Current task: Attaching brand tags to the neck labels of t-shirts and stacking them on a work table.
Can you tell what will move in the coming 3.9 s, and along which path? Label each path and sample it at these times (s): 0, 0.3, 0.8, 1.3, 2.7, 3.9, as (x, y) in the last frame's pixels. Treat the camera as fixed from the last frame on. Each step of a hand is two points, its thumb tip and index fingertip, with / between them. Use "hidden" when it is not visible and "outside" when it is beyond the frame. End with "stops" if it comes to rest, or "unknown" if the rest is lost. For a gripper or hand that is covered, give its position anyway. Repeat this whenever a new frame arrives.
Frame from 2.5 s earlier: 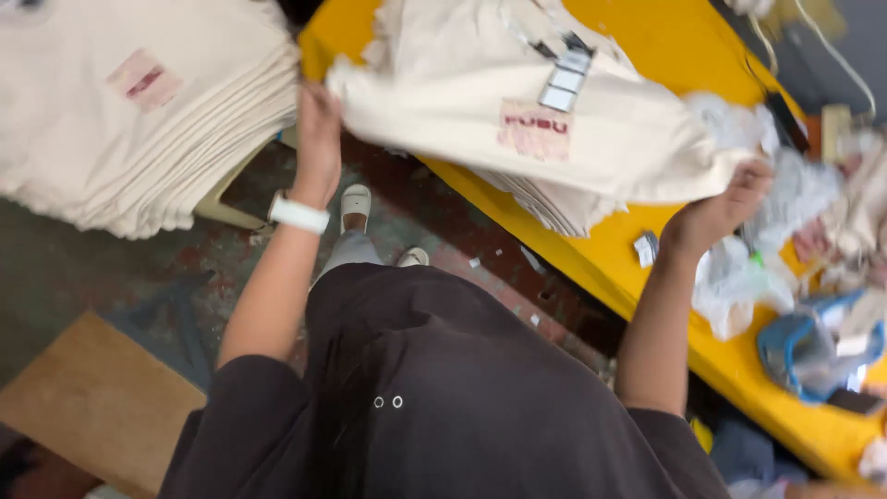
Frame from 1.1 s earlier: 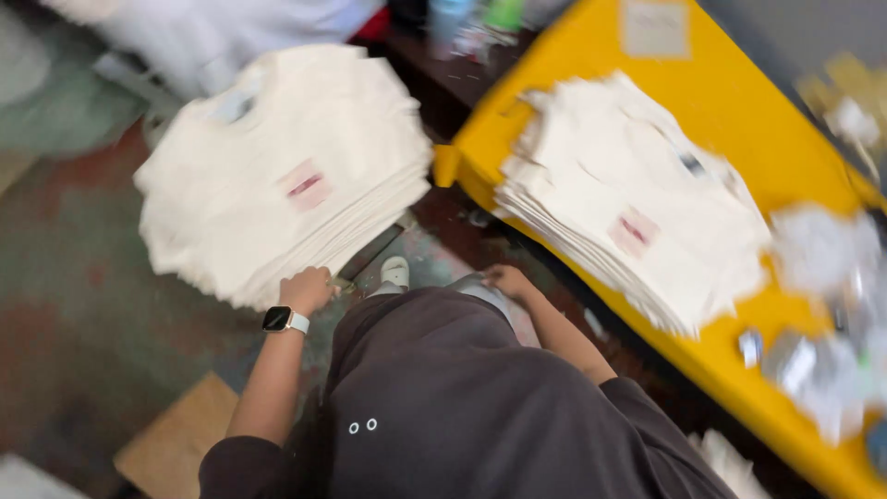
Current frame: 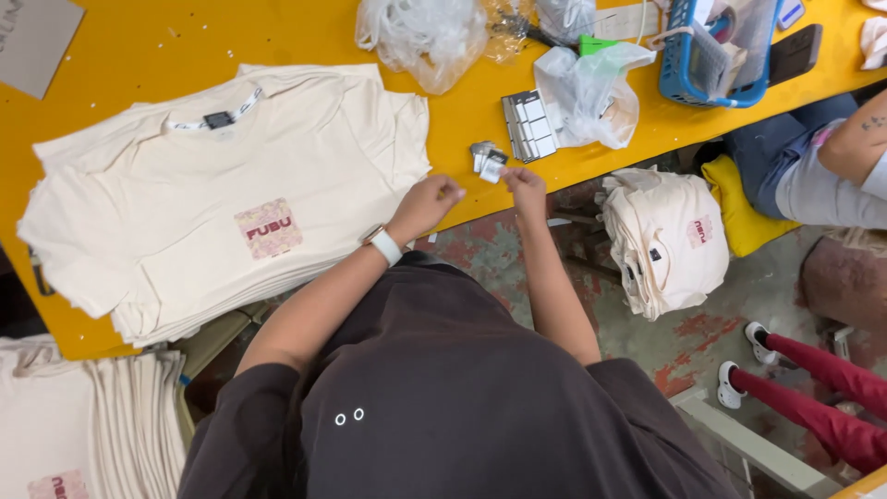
small black-and-white barcode tag: (493, 166) (478, 162) (494, 144) (508, 101) (313, 126) (220, 180)
long white paneled hang tag: (532, 125) (537, 123) (549, 127) (527, 111) (312, 154) (181, 192)
left hand: (464, 191)/(460, 189) (478, 165)/(474, 166) (493, 137)/(492, 142) (512, 83)/(512, 91) (293, 127)/(285, 122) (190, 191)/(197, 199)
right hand: (502, 171)/(502, 176) (549, 116)/(560, 113) (549, 114)/(551, 116) (533, 97)/(539, 92) (311, 117)/(302, 116) (236, 179)/(220, 169)

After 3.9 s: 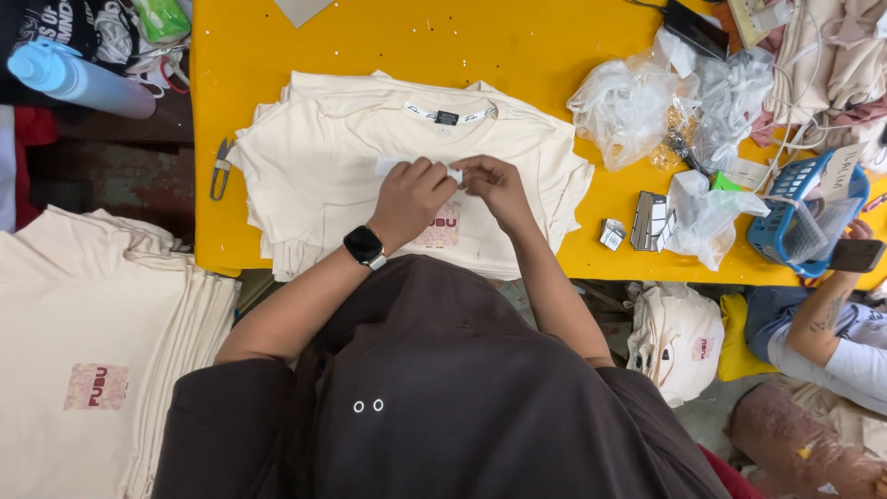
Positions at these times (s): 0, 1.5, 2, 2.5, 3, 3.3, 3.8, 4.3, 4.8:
small black-and-white barcode tag: (443, 172) (469, 188) (469, 188) (469, 168) (457, 156) (449, 151) (441, 151) (432, 147) (441, 163)
long white paneled hang tag: (409, 168) (453, 195) (453, 195) (460, 177) (446, 176) (437, 176) (432, 175) (428, 177) (431, 186)
left hand: (447, 180)/(446, 188) (442, 126)/(439, 134) (445, 131)/(446, 134) (471, 203)/(483, 199) (470, 184)/(481, 184) (420, 122)/(421, 120) (421, 123)/(421, 122) (419, 126)/(423, 126) (411, 147)/(408, 159)
right hand: (466, 180)/(456, 165) (466, 135)/(465, 117) (464, 137)/(459, 109) (465, 141)/(460, 109) (426, 112)/(427, 110) (435, 110)/(436, 105) (434, 109)/(433, 110) (429, 115)/(426, 119) (425, 141)/(429, 124)

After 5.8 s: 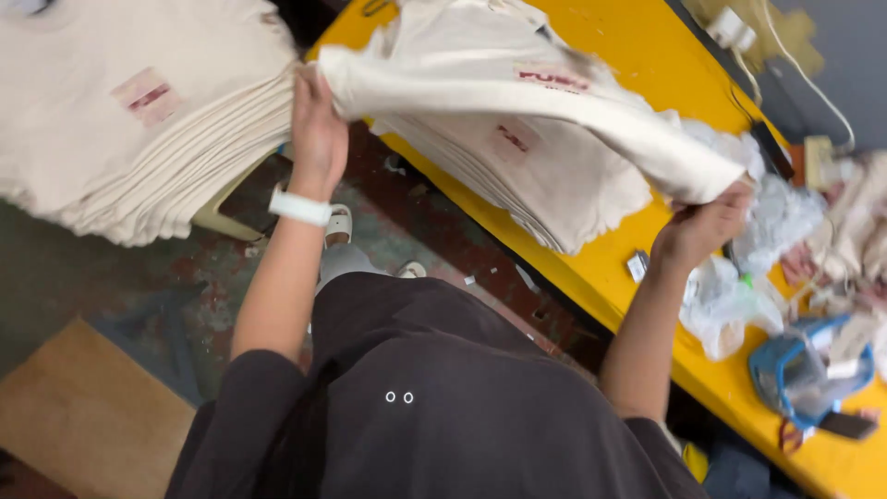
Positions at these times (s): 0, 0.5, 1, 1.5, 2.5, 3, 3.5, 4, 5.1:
cream FUBU t-shirt: (534, 83) (242, 201) outside (160, 63) stops
small black-and-white barcode tag: hidden hidden hidden hidden (615, 281) (636, 270) (687, 261) (697, 210) (627, 123)
long white paneled hang tag: hidden hidden hidden hidden (674, 298) (681, 300) (665, 272) (678, 217) (605, 140)
left hand: (318, 77)/(324, 55) outside outside (170, 97)/(146, 86) (597, 273)/(591, 268) (643, 264)/(639, 262) (706, 255)/(699, 254) (709, 202)/(719, 185) (630, 113)/(638, 103)
right hand: (718, 183)/(718, 191) (346, 13)/outside outside (366, 202)/(372, 203) (623, 281)/(624, 293) (688, 293)/(682, 295) (703, 260)/(711, 259) (753, 293)/(752, 303) (656, 117)/(654, 116)

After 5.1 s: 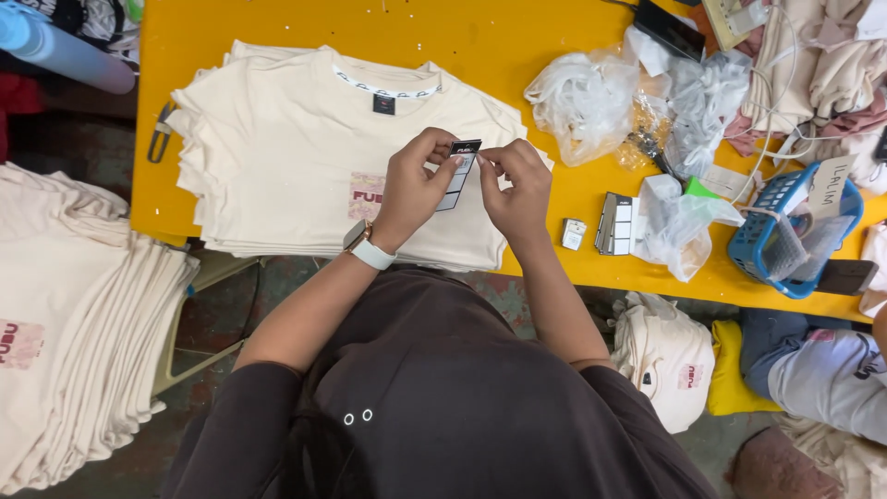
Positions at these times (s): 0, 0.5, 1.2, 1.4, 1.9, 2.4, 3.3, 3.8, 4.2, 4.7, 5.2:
small black-and-white barcode tag: (464, 155) (414, 138) (391, 123) (392, 136) (402, 178) (395, 169) (401, 168) (387, 149) (376, 132) (370, 128) (367, 128)
long white paneled hang tag: (453, 182) (409, 143) (400, 167) (398, 173) (394, 185) (380, 184) (383, 185) (378, 169) (373, 156) stops
left hand: (456, 156)/(457, 143) (402, 147)/(405, 139) (373, 125)/(376, 127) (377, 142)/(380, 146) (391, 171)/(389, 161) (384, 110)/(382, 115) (394, 149)/(400, 154) (404, 170)/(410, 170) (376, 117)/(375, 117) (366, 105)/(367, 105) (364, 101)/(371, 107)
right hand: (481, 154)/(478, 156) (422, 145)/(415, 149) (396, 125)/(394, 123) (396, 141)/(400, 117) (410, 118)/(408, 114) (413, 114)/(411, 97) (408, 119)/(402, 87) (378, 115)/(379, 84) (369, 81)/(375, 71) (366, 83)/(360, 82) (368, 88)/(363, 95)

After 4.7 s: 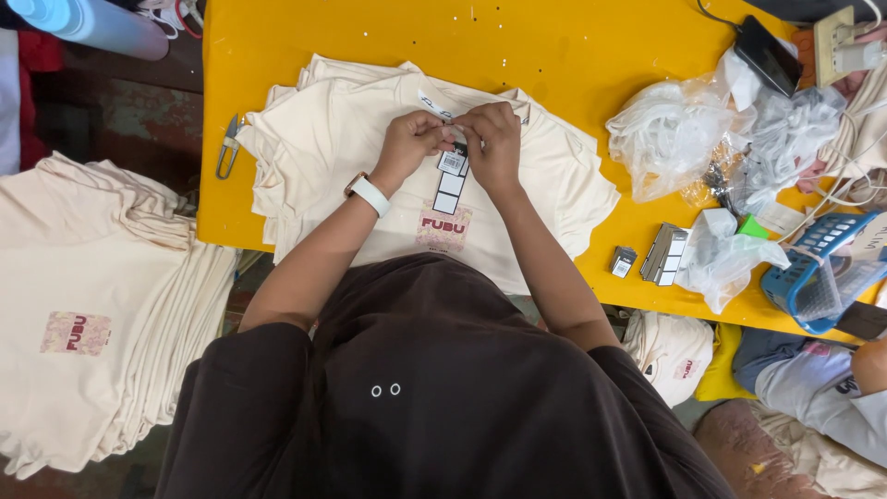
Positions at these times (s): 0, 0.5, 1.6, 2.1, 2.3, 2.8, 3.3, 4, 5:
cream FUBU t-shirt: (430, 180) (430, 180) (430, 180) (429, 182) (433, 185) (315, 341) outside (80, 280) (80, 280)
left hand: (448, 131)/(448, 130) (447, 129)/(453, 135) (426, 125)/(429, 130) (289, 257)/(281, 256) (294, 242)/(288, 257) outside outside (177, 359)/(180, 350) (582, 291)/(580, 283)
right hand: (460, 121)/(454, 121) (460, 125)/(454, 131) (451, 117)/(454, 99) (563, 267)/(567, 274) (604, 238)/(606, 243) (449, 263)/(455, 254) outside (382, 324)/(390, 315) (620, 294)/(649, 285)

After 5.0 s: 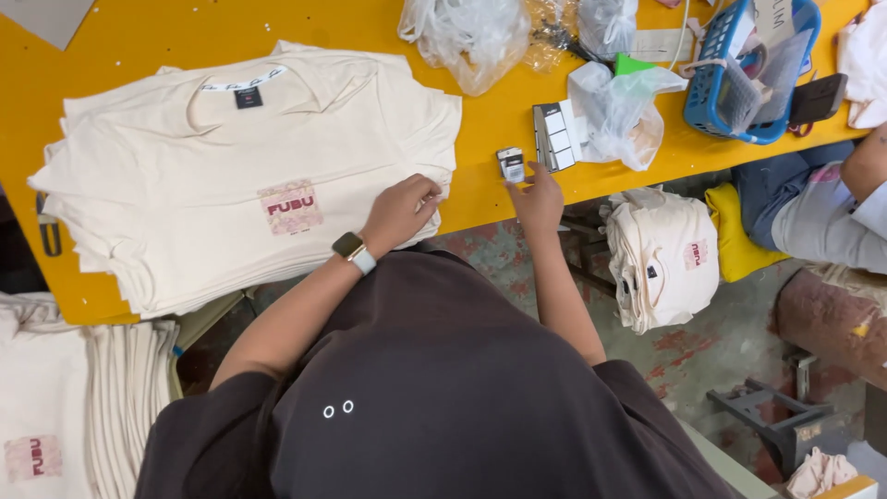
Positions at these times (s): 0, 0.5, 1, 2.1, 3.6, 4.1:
small black-and-white barcode tag: (513, 166) (471, 170) (476, 155) (376, 127) (180, 186) (175, 181)
long white paneled hang tag: (557, 136) (561, 129) (566, 126) (394, 145) (184, 220) (183, 226)
left hand: (440, 198)/(440, 192) (469, 169)/(462, 169) (472, 153)/(469, 156) (371, 130)/(364, 121) (168, 193)/(160, 180) (176, 191)/(170, 182)
right hand: (503, 188)/(527, 165) (559, 127)/(578, 123) (570, 125)/(575, 128) outside (157, 180)/(150, 177) (171, 175)/(162, 178)

